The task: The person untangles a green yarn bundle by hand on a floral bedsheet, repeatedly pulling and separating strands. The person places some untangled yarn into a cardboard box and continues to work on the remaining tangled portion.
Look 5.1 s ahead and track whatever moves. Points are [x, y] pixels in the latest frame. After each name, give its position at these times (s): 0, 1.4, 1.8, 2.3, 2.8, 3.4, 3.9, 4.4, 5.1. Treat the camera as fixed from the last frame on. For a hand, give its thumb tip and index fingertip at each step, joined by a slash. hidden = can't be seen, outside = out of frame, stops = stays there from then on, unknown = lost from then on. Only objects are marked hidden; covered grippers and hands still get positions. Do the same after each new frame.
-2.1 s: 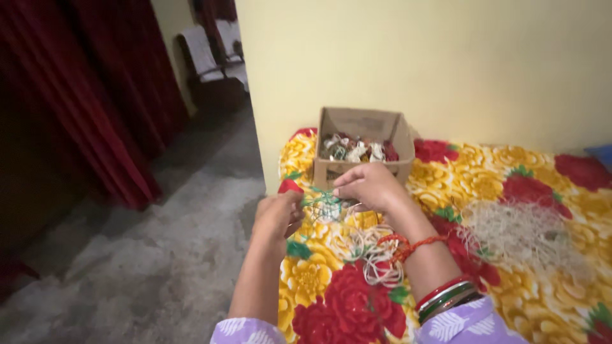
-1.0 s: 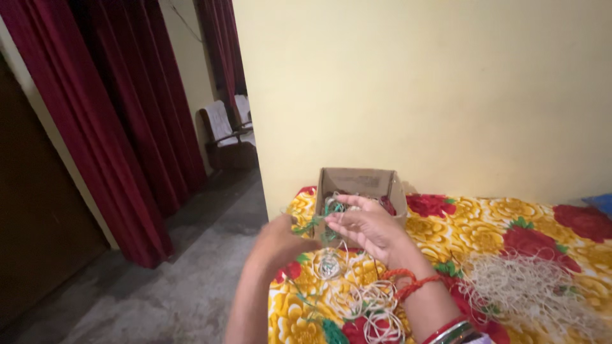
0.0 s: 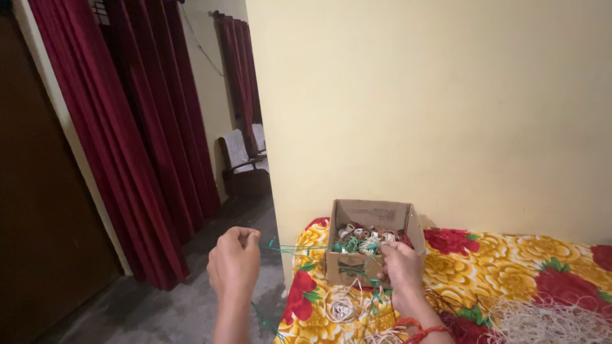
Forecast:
green yarn bundle with loose strand: [320, 248] [308, 243] [293, 264] [327, 274] [313, 269] [297, 278] [300, 284] [329, 303] [405, 229]
left hand: [253, 234]/[252, 236] [245, 220]/[251, 221] [229, 239]/[228, 235] [316, 272]/[315, 277] [288, 274]/[280, 270] [238, 263]/[244, 283] [284, 235]/[285, 241] [300, 225]/[303, 236] [381, 271]/[375, 279]
right hand: [383, 244]/[379, 248] [366, 257]/[369, 268] [367, 269]/[370, 274] [326, 265]/[322, 262] [345, 270]/[342, 281] [371, 256]/[367, 257] [341, 316]/[333, 302] [332, 290]/[334, 303] [430, 182]/[425, 182]

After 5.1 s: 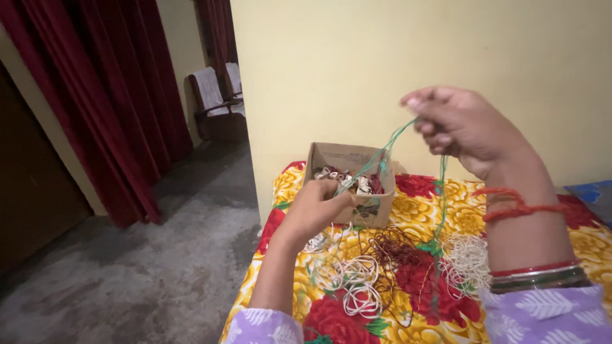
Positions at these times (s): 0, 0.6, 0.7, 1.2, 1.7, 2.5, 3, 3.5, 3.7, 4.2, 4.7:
green yarn bundle with loose strand: [378, 158] [386, 142] [390, 144] [366, 177] [357, 174] [359, 203] [338, 180] [325, 182] [329, 176] [331, 174] [349, 206]
left hand: [351, 199]/[345, 207] [363, 170]/[363, 182] [356, 184]/[344, 197] [327, 177]/[326, 196] [353, 174]/[351, 189] [343, 194]/[339, 203] [306, 166]/[318, 183] [285, 166]/[282, 164] [281, 159]/[276, 161] [246, 159]/[245, 162] [299, 174]/[291, 195]
right hand: [408, 107]/[403, 110] [429, 95]/[423, 101] [435, 101]/[434, 105] [430, 154]/[435, 143] [357, 157]/[350, 168] [365, 179]/[356, 170] [360, 174]/[361, 178] [363, 203]/[363, 197] [378, 182]/[381, 176] [421, 173]/[420, 169] [426, 215]/[426, 201]

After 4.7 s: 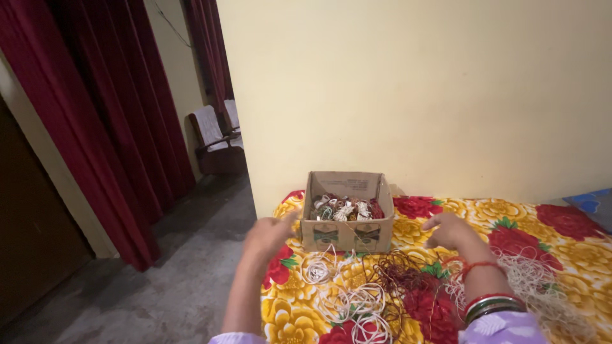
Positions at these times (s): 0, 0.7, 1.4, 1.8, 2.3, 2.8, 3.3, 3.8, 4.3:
green yarn bundle with loose strand: [346, 239] [328, 249] [328, 229] [349, 240] [324, 204] [349, 211] [325, 191] [343, 182] [361, 183]
left hand: [294, 212]/[288, 232] [324, 247]/[321, 241] [244, 219]/[238, 222] [360, 248]/[358, 242] [258, 184]/[257, 193] [347, 205]/[357, 212] [269, 163]/[264, 190] [296, 188]/[286, 204] [350, 176]/[356, 197]
right hand: [424, 242]/[422, 228] [336, 249]/[332, 244] [408, 239]/[418, 251] [345, 234]/[354, 244] [380, 213]/[389, 228] [350, 205]/[355, 216] [385, 204]/[383, 220] [402, 164]/[398, 172] [371, 186]/[371, 194]

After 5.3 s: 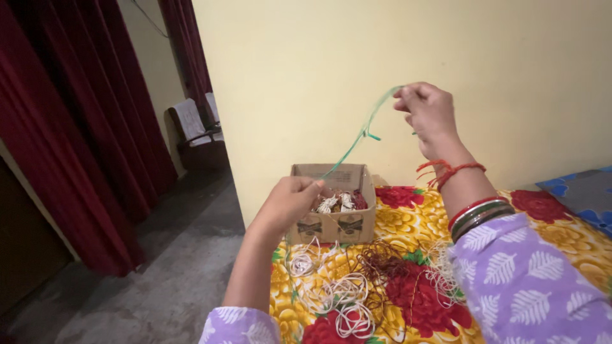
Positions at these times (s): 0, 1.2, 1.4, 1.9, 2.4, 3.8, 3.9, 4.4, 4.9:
green yarn bundle with loose strand: [364, 132] [366, 145] [382, 132] [383, 171] [361, 173] [363, 163] [377, 155] [354, 150] [349, 176]
left hand: [324, 183]/[325, 194] [312, 159]/[314, 179] [325, 168]/[327, 186] [402, 184]/[368, 170] [325, 157]/[338, 171] [297, 152]/[309, 160] [309, 162]/[308, 168] [367, 161]/[359, 170] [317, 141]/[328, 160]
right hand: [403, 92]/[394, 98] [425, 125]/[430, 137] [431, 79]/[423, 88] [379, 146]/[381, 155] [398, 200]/[406, 202] [421, 180]/[427, 189] [419, 150]/[425, 160] [363, 146]/[357, 143] [406, 237]/[425, 253]

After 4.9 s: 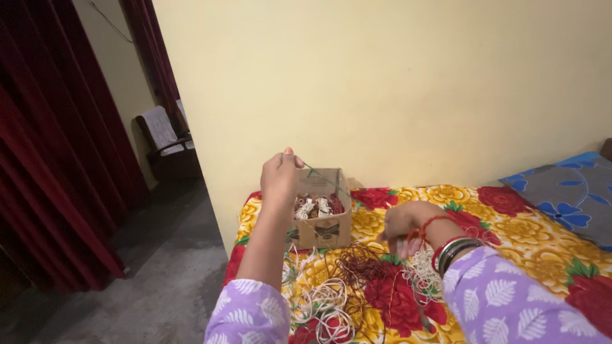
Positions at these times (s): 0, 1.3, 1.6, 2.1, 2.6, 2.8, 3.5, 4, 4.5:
green yarn bundle with loose strand: [325, 182] [306, 153] [383, 150] outside outside outside outside outside outside
left hand: [289, 148]/[301, 167] [271, 139]/[289, 142] [328, 184]/[330, 181] [347, 226]/[346, 215] [295, 283]/[291, 277] [288, 307]/[285, 304] outside outside outside
right hand: [382, 240]/[399, 254] [382, 187]/[391, 195] [429, 115]/[426, 126] [400, 191]/[411, 185] [307, 286]/[306, 289] [296, 316]/[298, 315] outside outside outside

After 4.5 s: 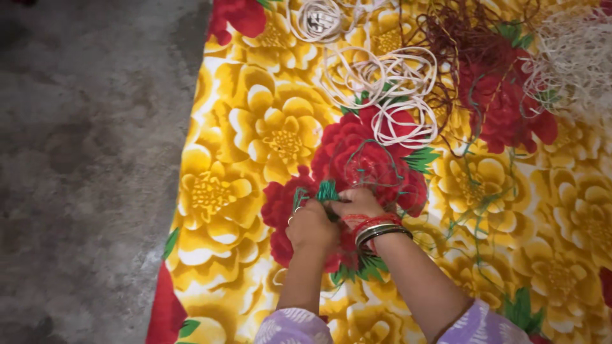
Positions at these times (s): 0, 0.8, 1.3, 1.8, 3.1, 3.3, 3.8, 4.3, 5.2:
green yarn bundle with loose strand: [327, 198] [298, 106] hidden hidden hidden hidden hidden hidden hidden
left hand: [340, 222]/[320, 212] [391, 132]/[376, 95] unknown
right hand: [326, 202]/[327, 206] [371, 84]/[355, 67] unknown

